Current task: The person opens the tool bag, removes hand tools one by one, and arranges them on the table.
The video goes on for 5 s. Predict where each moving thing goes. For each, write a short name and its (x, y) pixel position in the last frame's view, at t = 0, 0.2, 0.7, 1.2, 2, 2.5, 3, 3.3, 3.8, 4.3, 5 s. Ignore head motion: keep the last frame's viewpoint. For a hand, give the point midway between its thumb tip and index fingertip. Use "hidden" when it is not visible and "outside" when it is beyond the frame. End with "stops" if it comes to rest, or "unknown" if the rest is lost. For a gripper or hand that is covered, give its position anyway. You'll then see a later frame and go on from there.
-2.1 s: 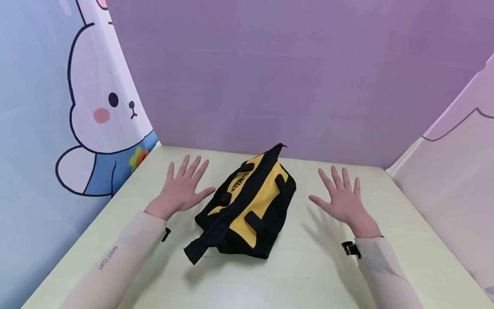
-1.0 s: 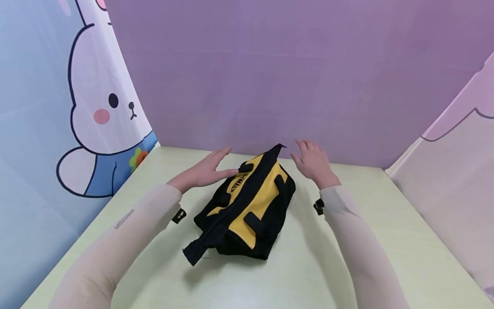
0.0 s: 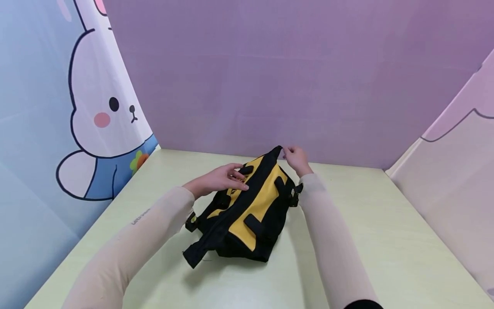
right hand: (283, 149) (282, 148) (283, 147) (283, 146) (272, 151) (268, 159) (265, 165) (265, 167) (259, 174) (256, 176) (253, 187)

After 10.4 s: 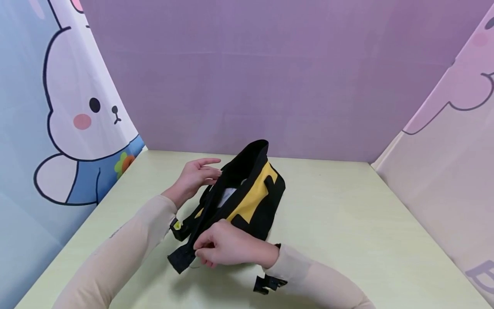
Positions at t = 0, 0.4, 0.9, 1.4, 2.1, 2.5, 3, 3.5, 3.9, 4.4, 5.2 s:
left hand: (218, 166) (219, 168) (215, 178) (210, 190) (188, 188) (183, 191) (186, 191) (192, 197) (193, 199) (183, 200) (177, 203)
right hand: (197, 257) (200, 252) (227, 197) (231, 207) (250, 223) (262, 231) (256, 230) (233, 231) (226, 234) (233, 234) (236, 243)

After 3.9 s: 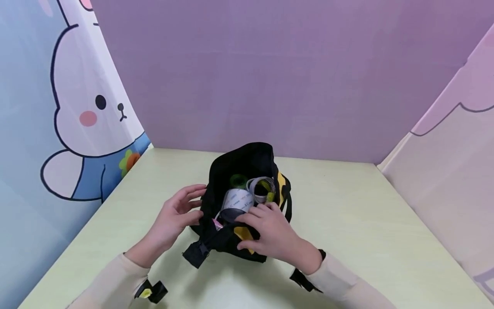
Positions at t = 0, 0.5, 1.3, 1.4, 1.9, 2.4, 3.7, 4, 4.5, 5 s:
left hand: (202, 200) (192, 201) (186, 204) (186, 204) (186, 204) (187, 204) (189, 204) (189, 203) (189, 203) (185, 203)
right hand: (236, 236) (244, 237) (246, 246) (245, 247) (244, 241) (245, 225) (228, 183) (232, 196) (235, 201) (232, 193)

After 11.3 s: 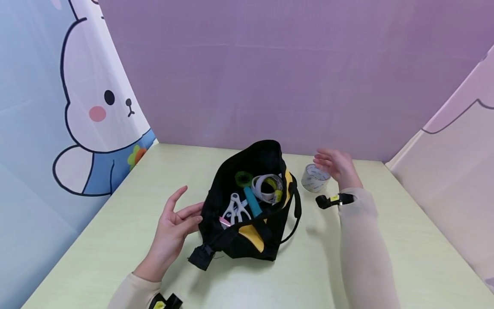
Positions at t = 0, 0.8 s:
right hand: (317, 149) (263, 132)

